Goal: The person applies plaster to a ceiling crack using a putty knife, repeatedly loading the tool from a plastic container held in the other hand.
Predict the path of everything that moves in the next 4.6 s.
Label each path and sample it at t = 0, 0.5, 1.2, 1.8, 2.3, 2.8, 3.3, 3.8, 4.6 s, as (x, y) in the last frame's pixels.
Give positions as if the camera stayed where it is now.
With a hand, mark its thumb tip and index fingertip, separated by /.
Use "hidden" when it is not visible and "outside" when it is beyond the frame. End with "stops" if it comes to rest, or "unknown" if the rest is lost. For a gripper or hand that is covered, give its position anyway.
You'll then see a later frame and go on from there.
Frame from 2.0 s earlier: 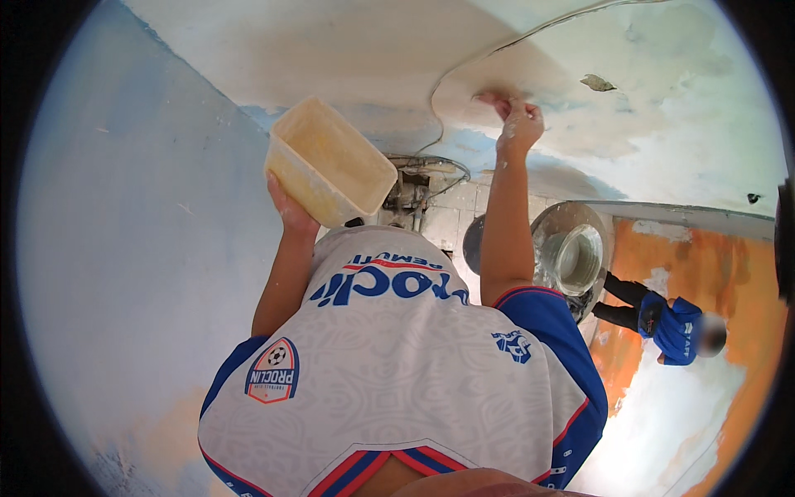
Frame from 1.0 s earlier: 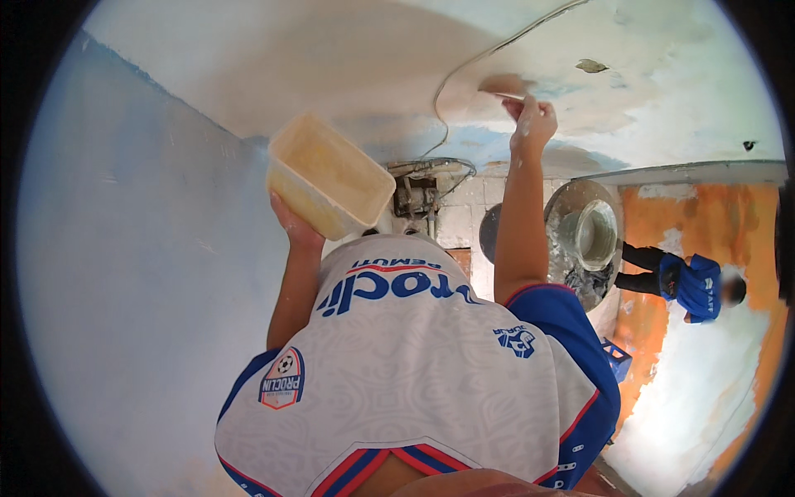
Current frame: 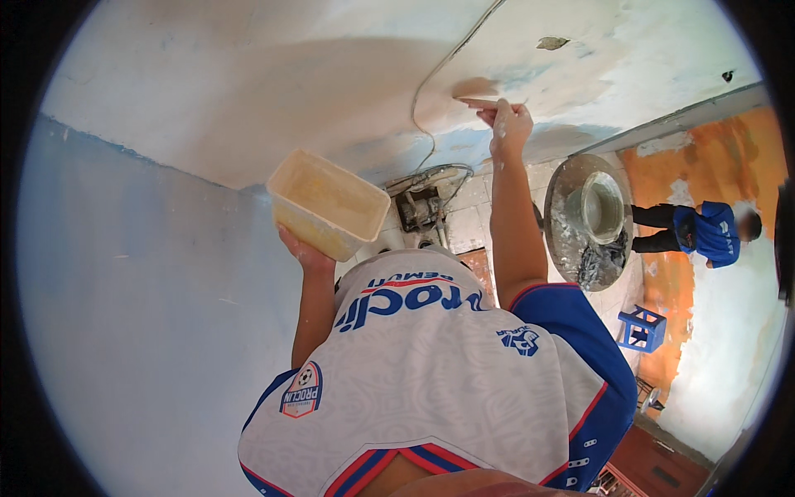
yellowish plastic container: (327, 205) (344, 203) (338, 222) (333, 239) (345, 224) (339, 231) (338, 240) (342, 233) hidden
red plastic putty knife: (482, 104) (479, 118) (486, 96) (500, 102) (500, 140) (489, 143) (492, 116) (487, 113) (477, 112)
right hand: (499, 100)/(501, 105) (494, 111)/(498, 117) (502, 96)/(505, 100) (520, 101)/(534, 100) (512, 141)/(518, 142) (501, 149)/(503, 144) (510, 119)/(506, 120) (505, 109)/(498, 113) (491, 103)/(482, 109)

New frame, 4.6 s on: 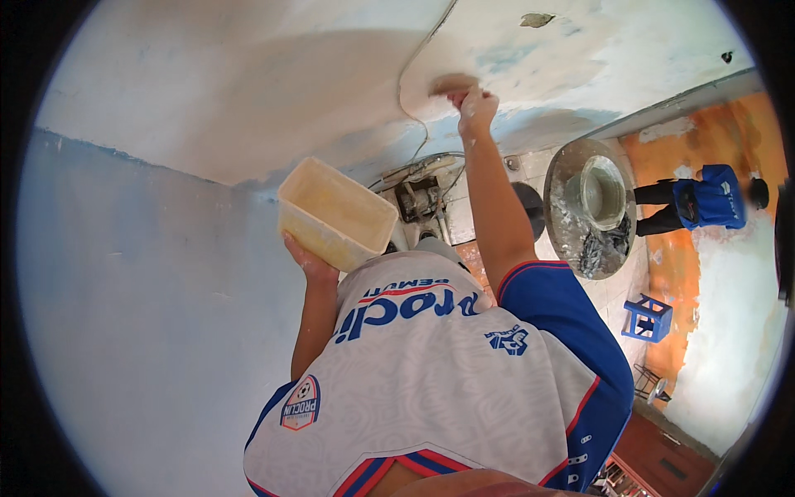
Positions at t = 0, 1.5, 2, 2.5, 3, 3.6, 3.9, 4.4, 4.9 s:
yellowish plastic container: hidden (363, 186) (409, 147) (407, 151) (440, 172) (437, 171) (425, 166) (431, 176) (413, 177)
red plastic putty knife: (457, 93) (504, 114) (500, 124) (537, 118) (493, 117) (496, 145) (506, 163) (506, 132) (534, 135)
right hand: (471, 84)/(462, 90) (532, 113)/(526, 107) (512, 124)/(505, 107) (552, 117)/(542, 103) (535, 110)/(519, 101) (532, 126)/(522, 123) (532, 135)/(523, 134) (532, 108)/(523, 108) (553, 123)/(541, 117)

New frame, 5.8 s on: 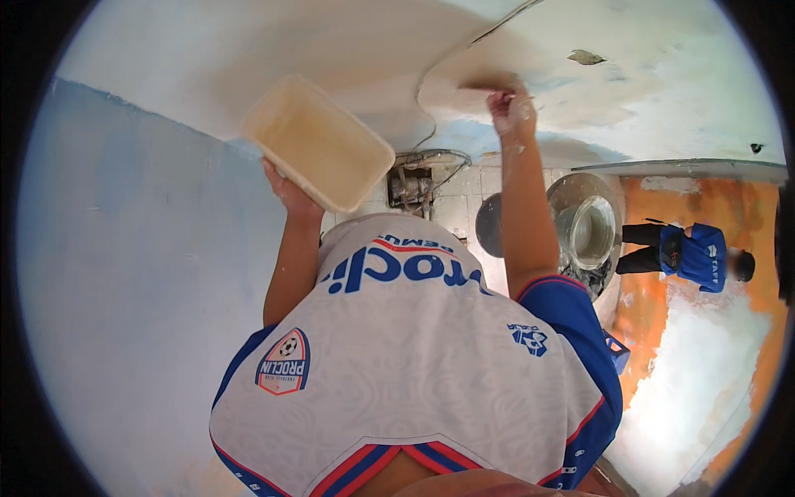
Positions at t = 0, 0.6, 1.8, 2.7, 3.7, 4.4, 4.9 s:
yellowish plastic container: (319, 144) (305, 149) (299, 162) (313, 170) hidden (299, 180) (293, 184)
red plastic putty knife: (494, 92) (492, 99) (478, 98) (481, 103) (483, 99) (483, 111) (479, 109)
left hand: (263, 158)/(290, 126) (248, 162)/(277, 134) (243, 173)/(272, 147) (257, 175)/(285, 152) unknown
right hand: (512, 80)/(509, 86) (517, 101)/(519, 110) (500, 102)/(500, 106) (498, 103)/(494, 104) (497, 92)/(499, 97) (501, 104)/(502, 109) (494, 104)/(496, 111)

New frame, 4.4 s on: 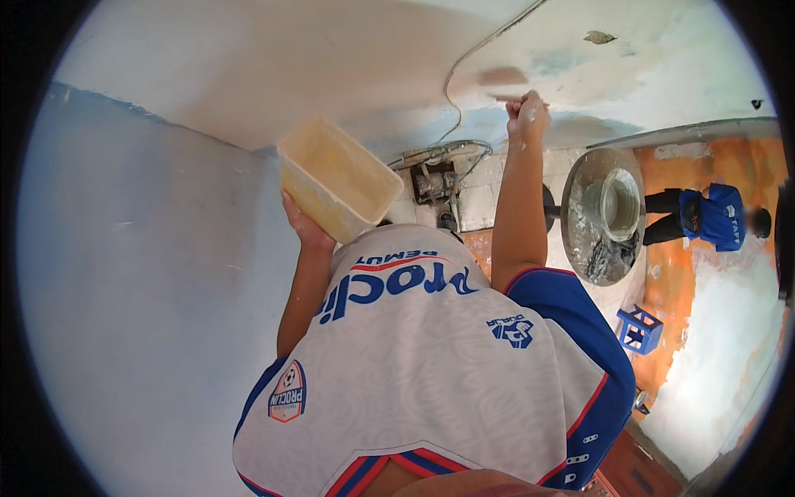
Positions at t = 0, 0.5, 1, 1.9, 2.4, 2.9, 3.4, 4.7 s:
yellowish plastic container: (338, 180) (332, 184) (340, 161) (357, 156) (357, 165) (351, 171) (349, 177) (347, 189)
red plastic putty knife: (509, 98) (505, 97) (502, 87) (499, 89) (504, 81) (496, 87) (505, 87) (495, 109)
left hand: (282, 192)/(304, 167) (275, 201)/(296, 173) (281, 182)/(303, 150) (302, 176)/(321, 146) (304, 185)/(322, 156) (302, 190)/(319, 161) (301, 198)/(317, 170) (302, 210)/(317, 181)
right hand: (525, 90)/(527, 95) (518, 91)/(521, 97) (514, 81)/(515, 84) (510, 84)/(509, 84) (517, 72)/(514, 73) (509, 82)/(508, 80) (517, 81)/(518, 80) (502, 106)/(503, 105)

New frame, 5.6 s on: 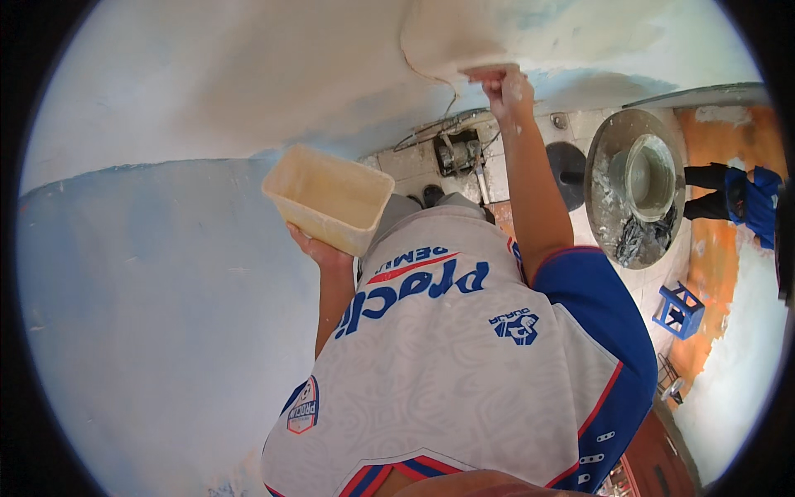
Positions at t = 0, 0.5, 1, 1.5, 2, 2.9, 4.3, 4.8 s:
yellowish plastic container: (328, 200) (327, 197) (314, 197) (301, 201) (296, 207) (326, 189) (388, 194) (356, 304)
red plastic putty knife: (487, 75) (486, 57) (485, 49) (504, 62) (497, 70) (521, 67) (573, 168) (372, 368)
left hand: (287, 225)/(303, 193) (287, 225)/(302, 193) (278, 227)/(290, 194) (267, 233)/(279, 201) (261, 236)/(272, 204) (285, 216)/(299, 183) (325, 256)/(319, 190) (313, 361)/(288, 312)
right hand: (501, 59)/(494, 60) (499, 49)/(497, 49) (505, 38)/(502, 39) (514, 49)/(514, 48) (509, 52)/(516, 55) (538, 67)/(526, 62) (652, 195)/(636, 154) (414, 365)/(400, 363)

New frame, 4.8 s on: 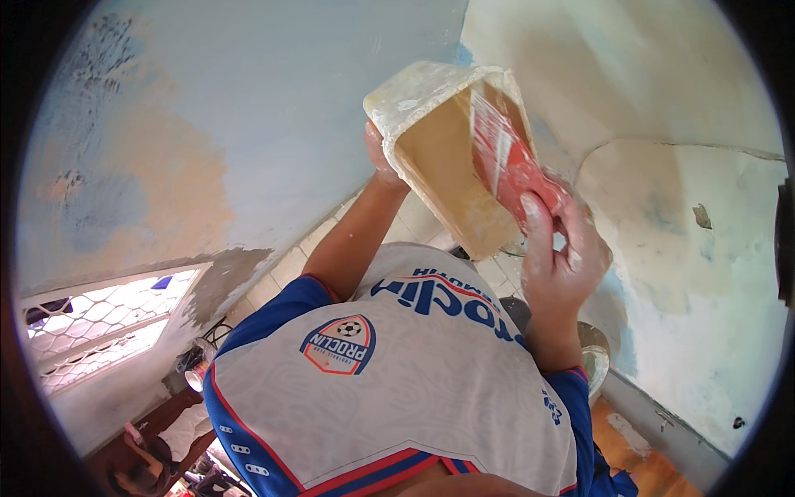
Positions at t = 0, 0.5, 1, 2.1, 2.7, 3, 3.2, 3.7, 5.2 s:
yellowish plastic container: (450, 152) (394, 146) (365, 149) (369, 149) (367, 149) (385, 155) (387, 157) (403, 160) (557, 90)
red plastic putty knife: (507, 159) (373, 149) (340, 152) (311, 173) (373, 136) (412, 135) (425, 143) (476, 181) (698, 108)
left hand: (360, 124)/(411, 89) (309, 134)/(363, 98) (286, 141)/(341, 101) (291, 140)/(347, 105) (298, 127)/(349, 98) (314, 131)/(364, 111) (319, 133)/(370, 115) (341, 141)/(385, 125) (507, 53)/(542, 61)
right hand: (529, 195)/(541, 179) (389, 168)/(387, 141) (353, 174)/(351, 147) (332, 187)/(330, 163) (395, 180)/(408, 149) (435, 180)/(453, 155) (447, 179)/(465, 157) (501, 209)/(510, 191) (695, 133)/(710, 134)

